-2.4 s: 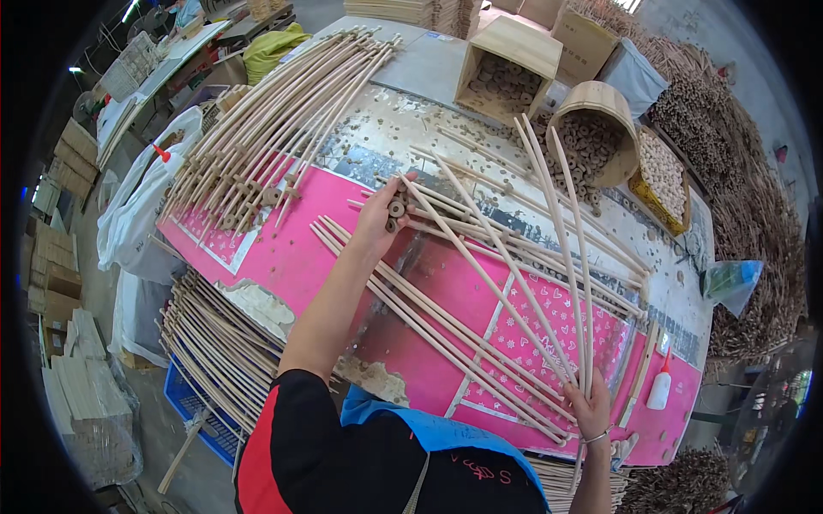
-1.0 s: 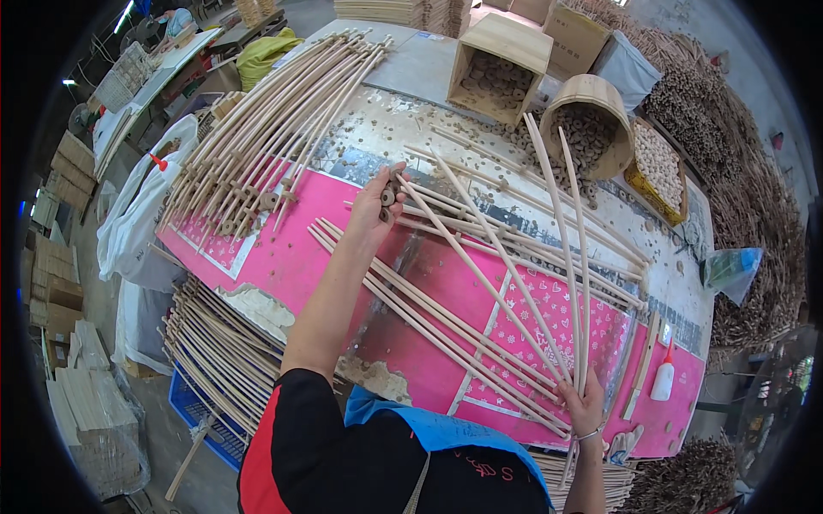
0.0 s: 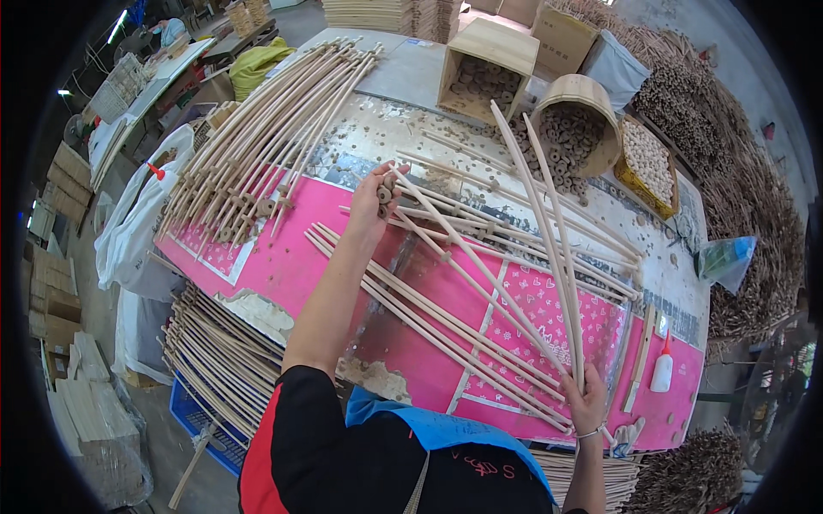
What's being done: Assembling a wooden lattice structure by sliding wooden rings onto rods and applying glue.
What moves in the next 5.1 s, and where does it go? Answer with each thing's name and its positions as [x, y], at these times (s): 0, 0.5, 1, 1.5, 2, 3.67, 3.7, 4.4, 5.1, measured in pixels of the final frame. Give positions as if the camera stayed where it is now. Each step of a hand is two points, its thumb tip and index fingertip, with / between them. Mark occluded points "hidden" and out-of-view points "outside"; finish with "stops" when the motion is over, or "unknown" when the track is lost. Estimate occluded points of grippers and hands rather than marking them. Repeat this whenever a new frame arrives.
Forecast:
bunch of wooden rods: [547, 263] [536, 267] [540, 262] [561, 224] [493, 287] [502, 286] [504, 288] [548, 238] [503, 283]
handful of wooden rings: [385, 195] [382, 199] [383, 205] [409, 213] [383, 187] [392, 190] [396, 191] [397, 217] [376, 204]
left hand: [381, 178]/[392, 164] [385, 177]/[398, 164] [392, 170]/[408, 177] [398, 179]/[424, 183] [378, 169]/[386, 172] [379, 160]/[396, 164] [384, 160]/[401, 165] [409, 193]/[418, 186] [373, 174]/[385, 169]
right hand: [565, 377]/[568, 374] [563, 380]/[565, 378] [552, 373]/[553, 372] [570, 329]/[571, 327] [554, 386]/[552, 379] [534, 375]/[534, 374] [535, 374]/[534, 371] [561, 335]/[562, 324] [557, 379]/[555, 370]

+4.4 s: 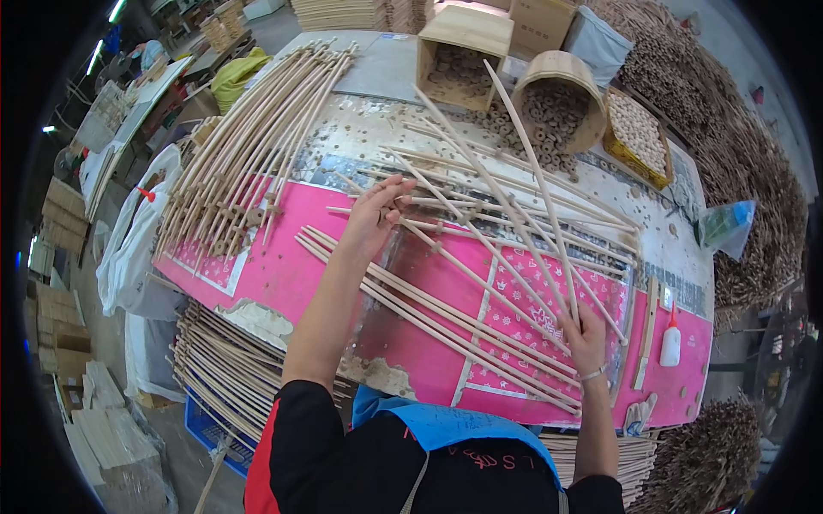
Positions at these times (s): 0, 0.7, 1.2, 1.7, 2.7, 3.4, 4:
bunch of wooden rods: [540, 218] [498, 267] [501, 275] [540, 224] [490, 289] [483, 257] [487, 274]
handful of wooden rings: [385, 212] [362, 201] [366, 202] [434, 228] [361, 212] [421, 232] [319, 243]
left hand: [394, 187]/[402, 178] [356, 171]/[369, 166] [359, 170]/[369, 170] [440, 199]/[447, 194] [373, 183]/[377, 157] [443, 198]/[448, 179] [308, 234]/[318, 226]
right hand: [562, 316]/[562, 304] [561, 362]/[559, 352] [547, 361]/[545, 352] [549, 294]/[549, 288] [557, 358]/[552, 339] [526, 312]/[523, 294] [496, 350]/[504, 326]

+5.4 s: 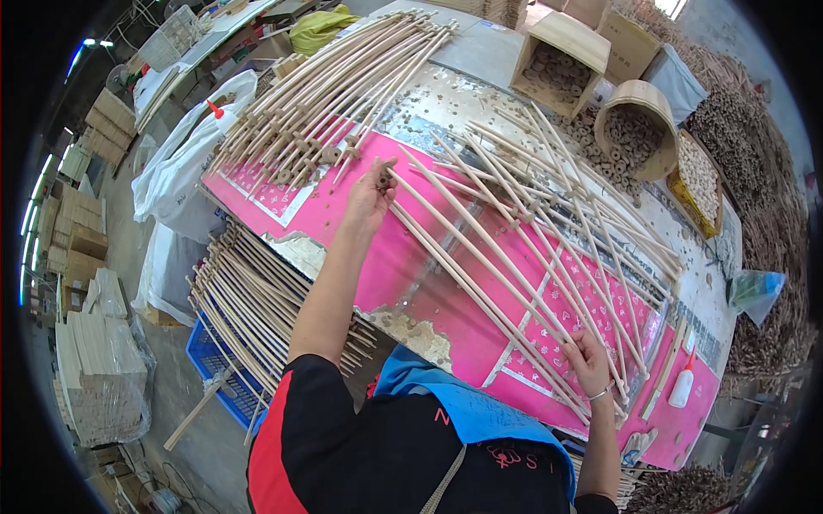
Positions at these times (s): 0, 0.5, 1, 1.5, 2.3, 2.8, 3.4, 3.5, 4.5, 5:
handful of wooden rings: [383, 181] [400, 175] [416, 169] [417, 171] hidden hidden hidden hidden hidden hidden
pair of wooden rods: [502, 263] [550, 242] [527, 258] [519, 278] [562, 260] hidden hidden hidden hidden hidden
pair of wooden rods: [476, 296] [476, 296] [476, 296] [476, 296] [476, 296] [490, 314] [492, 324] [491, 323] [550, 243] [525, 252]
few wooden rings: hidden hidden hidden hidden hidden hidden [598, 163] [597, 158] [440, 94] [437, 122]
left hand: [376, 158]/[394, 160] [511, 179]/[521, 184] [412, 159]/[413, 147] [411, 159]/[413, 146] [438, 201]/[435, 179] [587, 177]/[595, 165] [598, 174]/[599, 163] [599, 171]/[598, 161] [434, 86]/[441, 89] [429, 118]/[434, 118]
right hand: [566, 346]/[564, 343] [589, 322]/[586, 320] [583, 340]/[583, 322] [574, 353]/[574, 336] [574, 298]/[585, 278] [515, 359]/[524, 348] [511, 358]/[517, 346] [512, 357]/[519, 345] [568, 360]/[570, 353] [561, 372]/[563, 366]

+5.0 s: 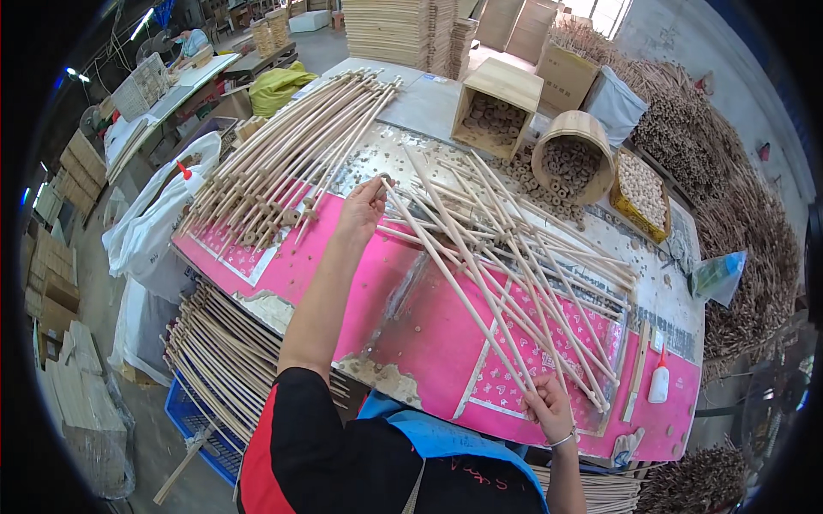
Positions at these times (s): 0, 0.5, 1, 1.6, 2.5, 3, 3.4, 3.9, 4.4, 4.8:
pair of wooden rods: [473, 289] [479, 298] [513, 283] [466, 313] [502, 324] hidden hidden hidden hidden hidden
few wooden rings: [385, 180] [396, 200] [410, 229] [380, 212] hidden hidden hidden hidden hidden hidden
pile of ringed wooden rods: [508, 257] [508, 257] [508, 257] [508, 257] [508, 257] [518, 288] [517, 292] [522, 294] [527, 301] [514, 310]
left hand: [377, 177]/[381, 177] [400, 197]/[394, 188] [413, 224]/[414, 218] [385, 218]/[381, 203] [459, 282]/[468, 259] [528, 248]/[543, 227] [529, 272]/[533, 260] [526, 271]/[530, 263] [492, 323]/[541, 272] [489, 307]/[524, 281]
right hand: [528, 393]/[529, 388] [522, 387]/[523, 382] [560, 342]/[559, 335] [530, 394]/[527, 377] [513, 342]/[513, 330] [532, 341]/[543, 308] [539, 341]/[559, 304] [553, 327]/[559, 290] [557, 305]/[568, 276] [546, 330]/[565, 305]

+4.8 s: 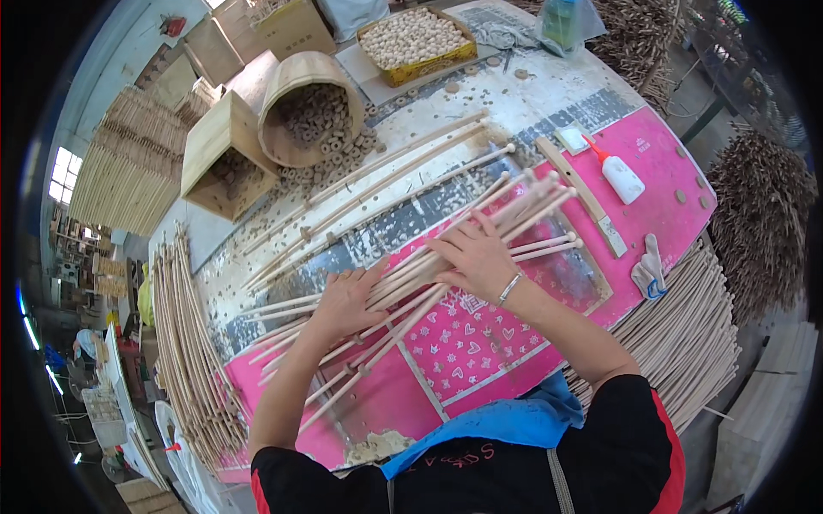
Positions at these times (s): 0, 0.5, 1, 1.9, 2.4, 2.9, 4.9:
pile of ringed wooden rods: [411, 280] [441, 319] [432, 299] [434, 309] [414, 287] [413, 274] [425, 305]
left hand: [380, 316]/[382, 261] [415, 356]/[418, 308] [385, 344]/[387, 308] [408, 344]/[403, 294] [395, 317]/[391, 266] [398, 287]/[399, 261] [405, 310]/[378, 261]
right hand: [442, 279]/[432, 241] [497, 338]/[464, 291] [502, 336]/[505, 312] [489, 342]/[488, 333] [425, 339]/[422, 312] [398, 288]/[419, 282] [454, 275]/[441, 251]

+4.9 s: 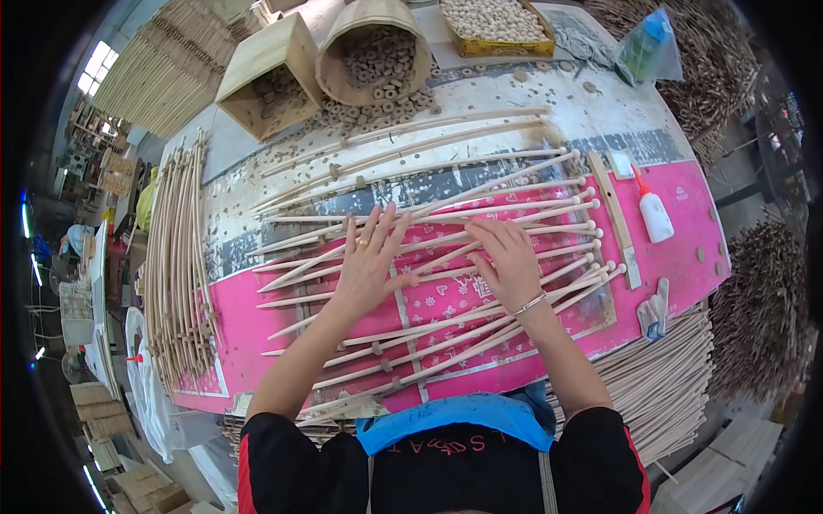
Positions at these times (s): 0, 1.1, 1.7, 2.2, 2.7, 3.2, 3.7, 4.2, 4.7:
pile of ringed wooden rods: [431, 276] [450, 271] [447, 269] [444, 271] [456, 264] [456, 260] [459, 260] [471, 252] [463, 255]
few ringed wooden rods: [392, 144] [392, 144] [392, 144] [392, 144] [392, 144] [392, 144] [392, 144] [412, 143] [421, 176]
left hand: [415, 276]/[404, 217] [407, 219]/[425, 200] [402, 267]/[433, 247] [418, 205]/[434, 167] [418, 201]/[430, 177] [436, 192]/[448, 181] [440, 202]/[457, 188] [398, 153]/[414, 131] [404, 188]/[426, 167]
right hand: [477, 255]/[473, 226] [492, 261]/[488, 246] [526, 239]/[528, 211] [513, 251]/[516, 232] [522, 209]/[519, 192] [537, 197]/[535, 196] [566, 198]/[566, 194] [585, 211]/[586, 203] [596, 225]/[596, 216]

